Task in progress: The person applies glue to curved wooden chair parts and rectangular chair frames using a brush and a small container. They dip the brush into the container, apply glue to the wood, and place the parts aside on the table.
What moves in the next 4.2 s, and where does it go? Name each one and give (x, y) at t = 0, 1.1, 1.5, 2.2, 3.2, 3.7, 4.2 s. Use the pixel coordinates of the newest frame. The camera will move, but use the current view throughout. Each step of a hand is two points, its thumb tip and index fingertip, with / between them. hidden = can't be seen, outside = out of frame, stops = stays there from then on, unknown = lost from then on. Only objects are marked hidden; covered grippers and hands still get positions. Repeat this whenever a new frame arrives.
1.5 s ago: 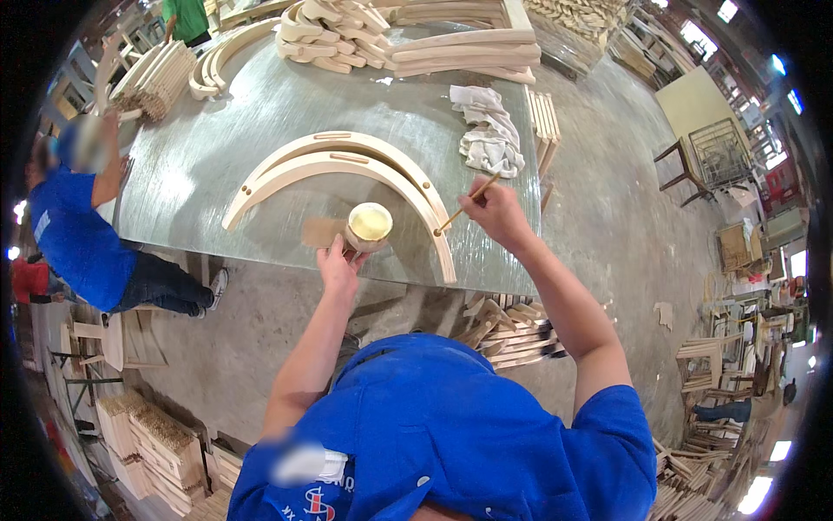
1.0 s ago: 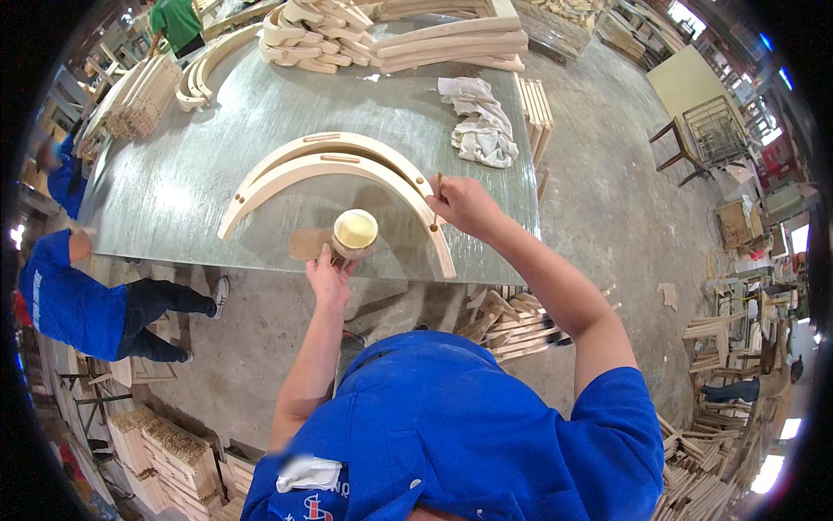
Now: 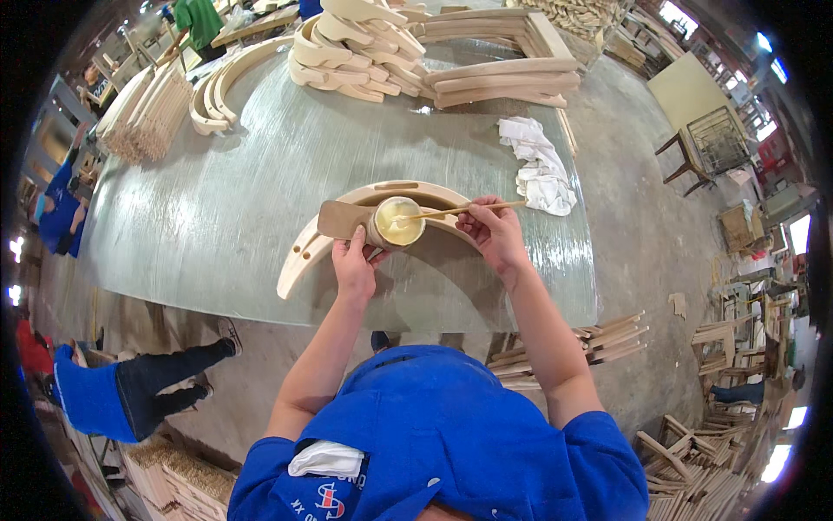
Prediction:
glue cup with brown card: (396, 223) (334, 182) (329, 172) (338, 171) (341, 175) (373, 197) (408, 203)
thin wooden glue brush: (459, 211) (447, 192) (411, 193) (427, 190) (416, 177) (429, 198) (459, 220)
left hand: (361, 227)/(360, 217) (307, 185)/(309, 182) (301, 175)/(304, 173) (310, 171)/(312, 168) (310, 176)/(310, 170) (338, 193)/(340, 186) (371, 195)/(375, 190)
right hand: (476, 202)/(477, 203) (435, 186)/(441, 194) (406, 192)/(413, 195) (415, 191)/(416, 187) (408, 172)/(414, 180) (448, 194)/(448, 198) (478, 212)/(471, 224)

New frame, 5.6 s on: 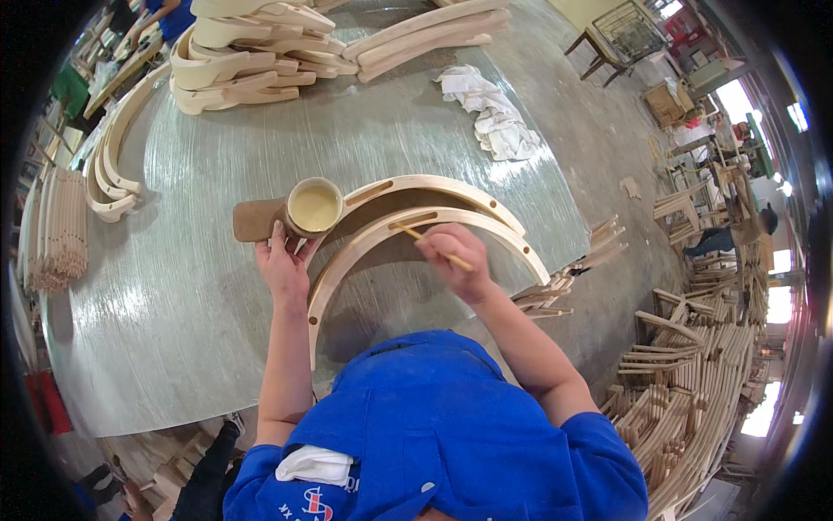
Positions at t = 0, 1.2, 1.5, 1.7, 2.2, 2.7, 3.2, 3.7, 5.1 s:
glue cup with brown card: (312, 208) (316, 195) (320, 191) (314, 196) (309, 222) (373, 237) (399, 216) (325, 207) (352, 194)
thin wooden glue brush: (436, 247) (425, 244) (429, 242) (474, 224) (461, 218) (461, 223) (456, 221) (462, 230) (519, 221)
left hand: (278, 226)/(274, 215) (281, 213)/(281, 202) (283, 208)/(283, 198) (277, 212)/(275, 202) (277, 237)/(275, 227) (330, 241)/(328, 230) (351, 218)/(351, 210) (287, 222)/(286, 214) (298, 209)/(292, 200)
right hand: (430, 245)/(438, 243) (428, 242)/(436, 246) (428, 244)/(434, 245) (454, 230)/(462, 234) (449, 216)/(458, 216) (465, 213)/(466, 213) (472, 212)/(464, 225) (453, 227)/(462, 236) (515, 227)/(519, 226)

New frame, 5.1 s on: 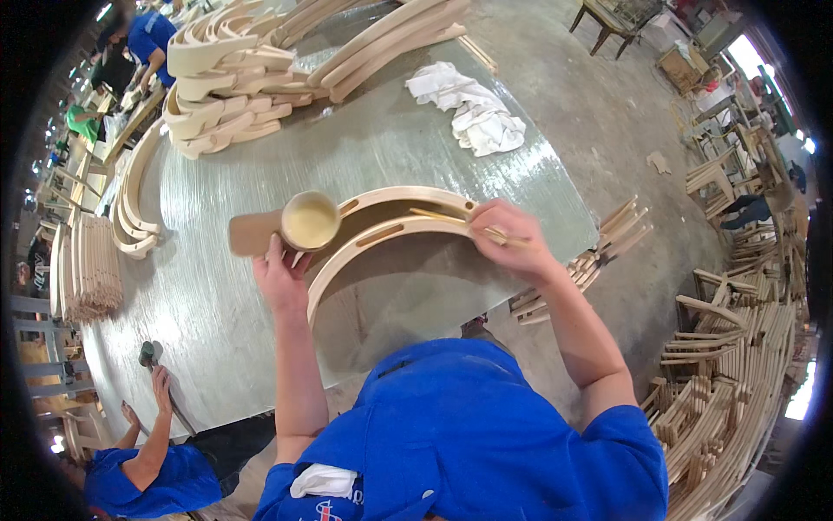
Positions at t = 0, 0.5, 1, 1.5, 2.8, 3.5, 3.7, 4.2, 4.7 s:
glue cup with brown card: (308, 221) (518, 147) stops
thin wooden glue brush: (471, 227) (561, 190) stops
pair of curved wooden chair backs: (374, 219) (374, 219) (368, 221) (307, 252) (219, 282) (188, 204) (143, 220) (134, 197) (134, 197)
left hand: (273, 239)/(270, 230) (485, 133)/(484, 136) (345, 215)/(315, 203) (303, 377)/(267, 360) (271, 375)/(259, 371) (286, 380)/(275, 374) (280, 380)/(270, 374) (270, 379)/(264, 373) (339, 235)/(340, 228)
right hand: (476, 232)/(481, 230) (576, 207)/(566, 202) (517, 207)/(512, 190) (427, 223)/(407, 182) (322, 246)/(288, 228) (245, 170)/(233, 151) (189, 206)/(184, 187) (255, 321)/(259, 316) (618, 295)/(617, 298)

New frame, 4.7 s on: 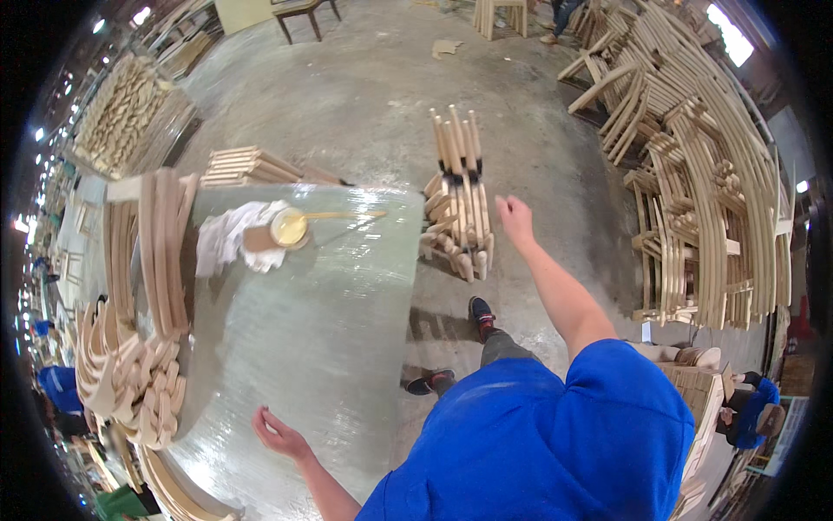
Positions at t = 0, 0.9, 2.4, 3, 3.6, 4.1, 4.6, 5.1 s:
H-shaped wooden chair frame with dark joints: hidden (505, 152) (298, 439) (311, 442) (283, 451) stops
U-shaped wooden chair frame: (146, 186) (146, 186) (146, 186) (138, 210) (121, 448) outside (261, 464) (257, 447)
left hand: (269, 420)/(266, 414) (431, 355)/(427, 351) (363, 506)/(354, 519) (361, 506)/(347, 518) (309, 500)/outside outside outside (353, 509)/(343, 517)
right hand: (494, 206)/(498, 208) (511, 165)/(513, 168) (132, 273)/(145, 269) (127, 219)/(136, 209) (135, 508)/(99, 489) (230, 453)/(195, 435) (362, 388)/(348, 372) (355, 358)/(336, 343)

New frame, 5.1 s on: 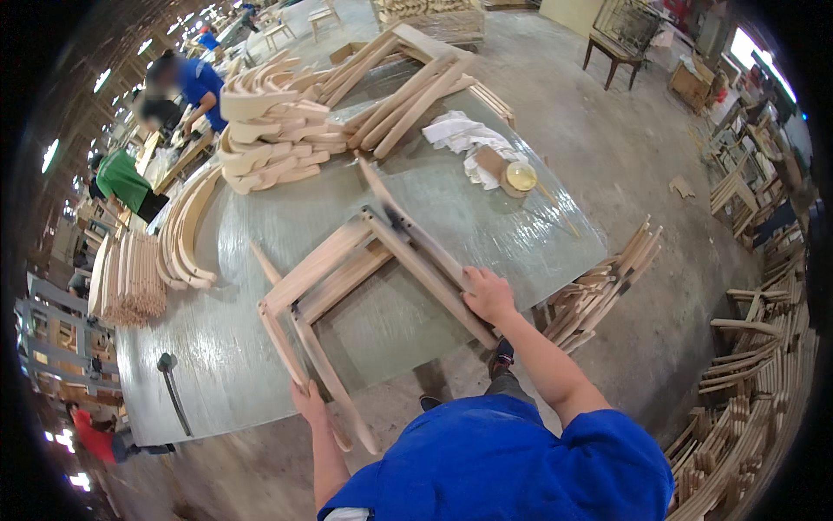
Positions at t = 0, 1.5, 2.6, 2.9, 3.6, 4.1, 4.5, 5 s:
glue cup with brown card: (518, 178) (442, 233) (271, 406) (264, 363) (279, 377) (283, 384) stops
thin wooden glue brush: (556, 208) (546, 202) (294, 345) (300, 315) (252, 280) (249, 292) (241, 275) (246, 283)
left hand: (311, 378)/(292, 374) (423, 227)/(445, 220) (267, 401)/(276, 378) (262, 364)/(270, 343) (279, 381)/(285, 361) (285, 386)/(290, 367) stops
right hand: (466, 294)/(468, 271) (557, 200)/(550, 198) (289, 343)/(289, 343) (295, 308)/(301, 314) (248, 289)/(254, 286) (246, 301)/(251, 296) stops

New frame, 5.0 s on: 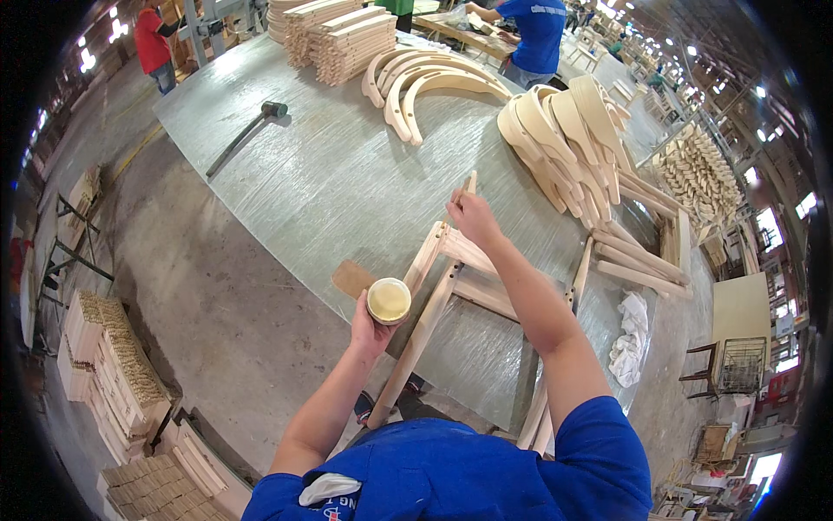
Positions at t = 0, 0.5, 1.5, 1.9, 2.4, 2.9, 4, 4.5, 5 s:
glue cup with brown card: (387, 300) (389, 300) (412, 287) (438, 276) (437, 268) (424, 266) (435, 269) (343, 360) (359, 387)
thin wooden glue brush: (459, 199) (451, 212) (473, 288) (490, 290) (494, 271) (484, 270) (491, 281) (485, 256) (478, 251)
left hand: (364, 291)/(388, 286) (365, 291)/(389, 286) (382, 273)/(405, 268) (410, 263)/(435, 261) (409, 255)/(431, 254) (394, 250)/(414, 248) (406, 255)/(429, 252) (323, 337)/(341, 336) (341, 364)/(360, 365)
right hand: (449, 205)/(454, 206) (444, 215)/(449, 216) (486, 282)/(482, 285) (494, 283)/(494, 290) (485, 269)/(487, 266) (481, 263)/(479, 269) (497, 274)/(494, 280) (478, 255)/(485, 259) (469, 253)/(475, 254)

